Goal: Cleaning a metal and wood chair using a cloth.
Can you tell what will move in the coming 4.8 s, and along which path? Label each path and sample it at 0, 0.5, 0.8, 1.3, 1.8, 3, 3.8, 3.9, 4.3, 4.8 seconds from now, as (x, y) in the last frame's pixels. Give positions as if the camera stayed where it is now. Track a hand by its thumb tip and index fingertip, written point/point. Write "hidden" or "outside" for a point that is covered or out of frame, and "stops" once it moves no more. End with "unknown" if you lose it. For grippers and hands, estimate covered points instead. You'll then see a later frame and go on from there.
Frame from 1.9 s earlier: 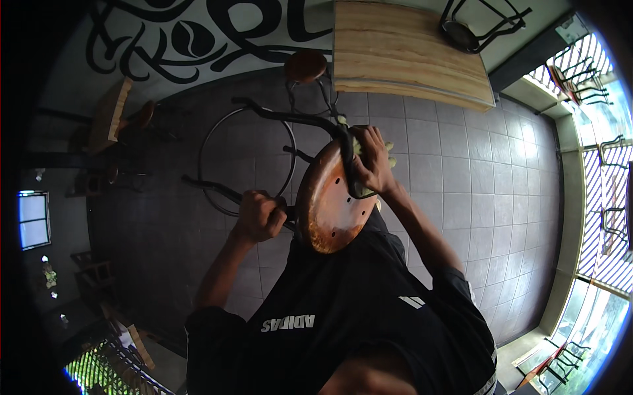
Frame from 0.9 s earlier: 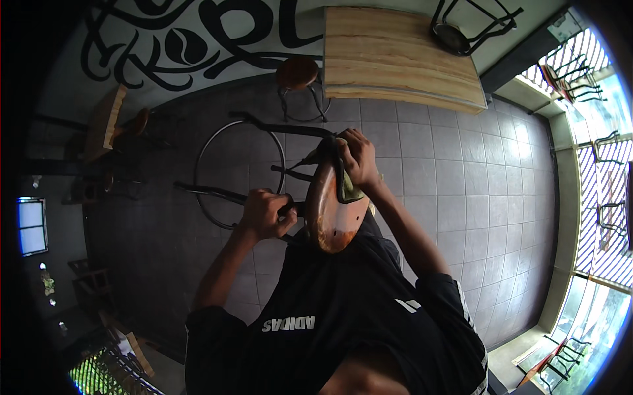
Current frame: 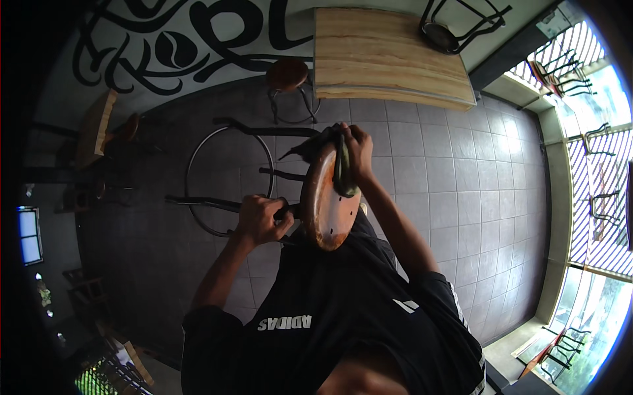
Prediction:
metal stool with round wooden seat: (304, 191) (296, 186) (298, 186) (300, 178) (309, 179) (305, 177) (296, 171) (297, 173) (289, 171) (297, 138)
green and gray cloth: (337, 156) (358, 191) (365, 189) (356, 134) (350, 159) (341, 152) (345, 158) (343, 139) (349, 190) (354, 137)
left hand: (288, 213)/(278, 214) (283, 215)/(275, 218) (286, 213)/(277, 214) (287, 205)/(278, 201) (294, 192)/(281, 193) (294, 186)/(280, 186) (284, 194)/(273, 186) (285, 198)/(275, 188) (276, 177)/(270, 172) (299, 159)/(295, 154)
right hand: (346, 126)/(345, 136) (367, 170)/(359, 162) (365, 178)/(358, 168) (322, 190)/(323, 157) (352, 143)/(350, 134) (347, 130)/(339, 134) (348, 140)/(349, 132) (346, 126)/(344, 128) (353, 183)/(348, 176) (326, 170)/(331, 143)

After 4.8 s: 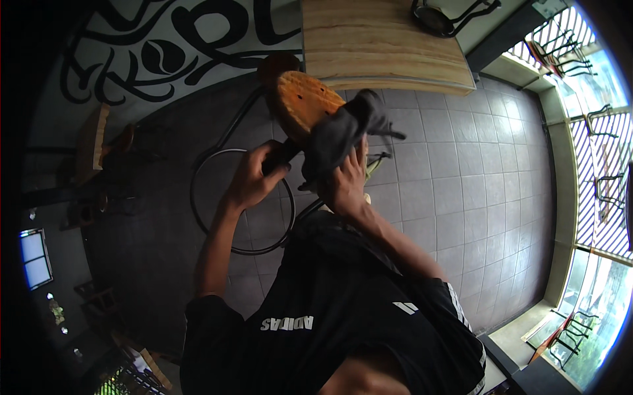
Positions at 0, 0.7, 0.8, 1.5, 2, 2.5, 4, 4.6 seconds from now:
metal stool with round wooden seat: (284, 143) (331, 165) (294, 181) (291, 164) (287, 167) (292, 178) (283, 181) (292, 189)
green and gray cloth: (343, 135) (352, 120) (332, 142) (354, 162) (315, 148) (307, 134) (309, 157) (292, 136)
left hand: (288, 165)/(283, 160) (311, 205)/(305, 194) (299, 205)/(292, 197) (306, 192)/(299, 184) (314, 195)/(308, 186) (321, 212)/(315, 203) (320, 209)/(313, 196) (312, 229)/(305, 215)
right hand: (317, 172)/(319, 145) (320, 124)/(321, 130) (327, 130)/(322, 135) (331, 189)/(338, 162) (283, 133)/(288, 115) (307, 115)/(302, 116) (282, 155)/(294, 131) (305, 123)/(306, 129)

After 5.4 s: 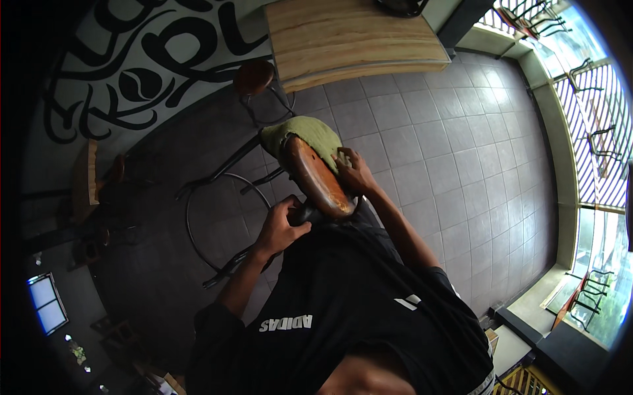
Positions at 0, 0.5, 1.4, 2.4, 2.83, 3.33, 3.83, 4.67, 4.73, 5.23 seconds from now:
metal stool with round wooden seat: (292, 183) (286, 185) (277, 185) (278, 169) (278, 179) (285, 184) (292, 186) (331, 177) (338, 172) (369, 152)
green and gray cloth: (307, 136) (293, 137) (293, 172) (327, 167) (283, 134) (312, 165) (346, 193) (363, 164) (368, 144) (407, 173)
left hand: (311, 224)/(304, 212) (316, 227)/(308, 213) (297, 230)/(289, 217) (298, 197)/(292, 185) (312, 207)/(308, 189) (308, 217)/(304, 205) (304, 218)/(296, 216) (336, 215)/(333, 209) (341, 213)/(338, 207) (371, 170)/(351, 181)
right hand: (335, 153)/(342, 148) (309, 115)/(313, 115) (294, 179)/(286, 154) (323, 171)/(322, 163) (276, 127)/(275, 121) (302, 172)/(300, 163) (338, 195)/(336, 187) (345, 188)/(353, 154) (358, 155)/(362, 135) (404, 166)/(397, 172)

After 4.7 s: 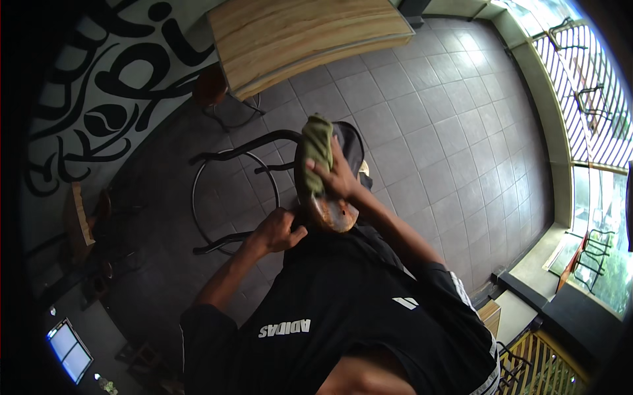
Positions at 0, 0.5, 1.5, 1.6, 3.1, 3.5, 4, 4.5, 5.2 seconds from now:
metal stool with round wooden seat: (296, 185) (332, 148) (331, 120) (327, 122) (334, 116) stops
green and gray cloth: (322, 149) (378, 162) (363, 130) (358, 132) (432, 12) (429, 5) outside outside outside
left hand: (305, 227)/(303, 219) (332, 174)/(315, 185) (318, 141)/(312, 147) (315, 142)/(308, 148) (395, 17)/(380, 8) outside outside outside outside
right hand: (313, 164)/(316, 139) (374, 156)/(367, 162) (352, 130)/(354, 124) (349, 132)/(351, 125) (426, 9)/(423, 5) (427, 6)/(423, 4) outside outside (484, 2)/outside

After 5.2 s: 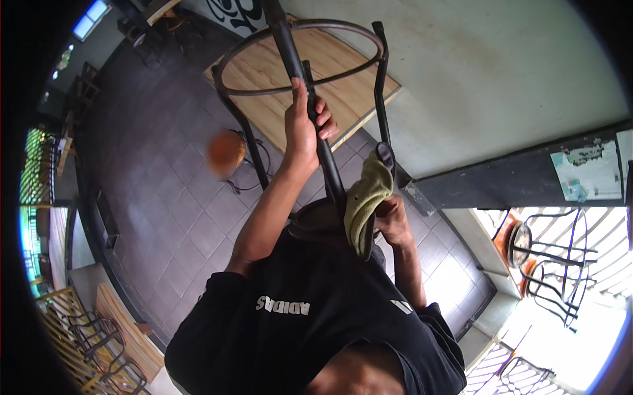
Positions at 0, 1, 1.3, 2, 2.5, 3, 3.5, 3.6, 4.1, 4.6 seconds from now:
green and gray cloth: (368, 200) (333, 212) (362, 220) (380, 228) (387, 199) (384, 226) (386, 191) (380, 232) (383, 228) (373, 228)
metal stool with round wooden seat: (315, 138) (333, 160) (340, 164) (349, 175) (345, 176) (347, 174) (345, 172) (346, 169) (352, 161) (351, 159)
left hand: (293, 81)/(317, 112) (260, 174)/(271, 180) (266, 178)/(277, 197) (304, 196)/(310, 217) (295, 199)/(305, 218) (303, 191)/(311, 209) (299, 189)/(307, 207) (299, 186)/(306, 205) (302, 168)/(308, 189) (295, 162)/(302, 181)
right hand: (361, 219)/(361, 197) (332, 196)/(330, 193) (373, 208)/(367, 208) (392, 208)/(387, 211) (395, 193)/(389, 192) (389, 212)/(384, 209) (391, 195)/(387, 194) (378, 225)/(375, 223) (380, 238)/(372, 236) (378, 226)/(377, 221)

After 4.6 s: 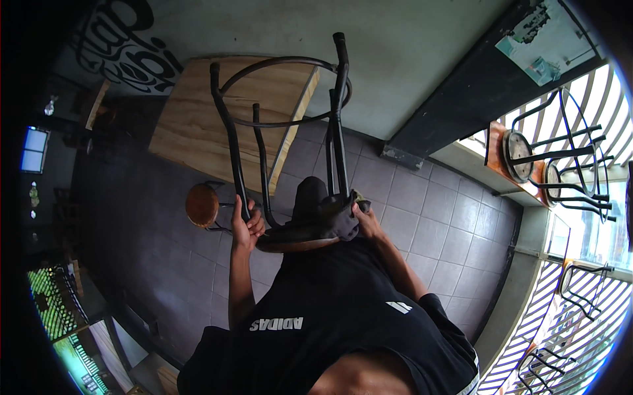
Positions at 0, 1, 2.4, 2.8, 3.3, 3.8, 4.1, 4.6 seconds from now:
green and gray cloth: (343, 215) (388, 100) (355, 189) (347, 146) (356, 156) (346, 221) (370, 143) (343, 101)
metal stool with round wooden seat: (295, 161) (315, 170) (303, 175) (302, 173) (306, 169) (289, 175) (302, 170) (305, 170)
left hand: (234, 197)/(249, 209) (261, 225)/(278, 237) (262, 230)/(279, 242) (255, 231)/(273, 241) (252, 221)/(269, 233) (238, 215)/(256, 227) (251, 219)/(269, 232) (260, 227)/(279, 237)
right hand: (346, 212)/(345, 207) (412, 74)/(396, 82) (352, 147)/(357, 157) (343, 142)/(345, 144) (349, 126)/(352, 133) (345, 213)/(342, 214) (384, 127)/(374, 123) (356, 50)/(365, 64)

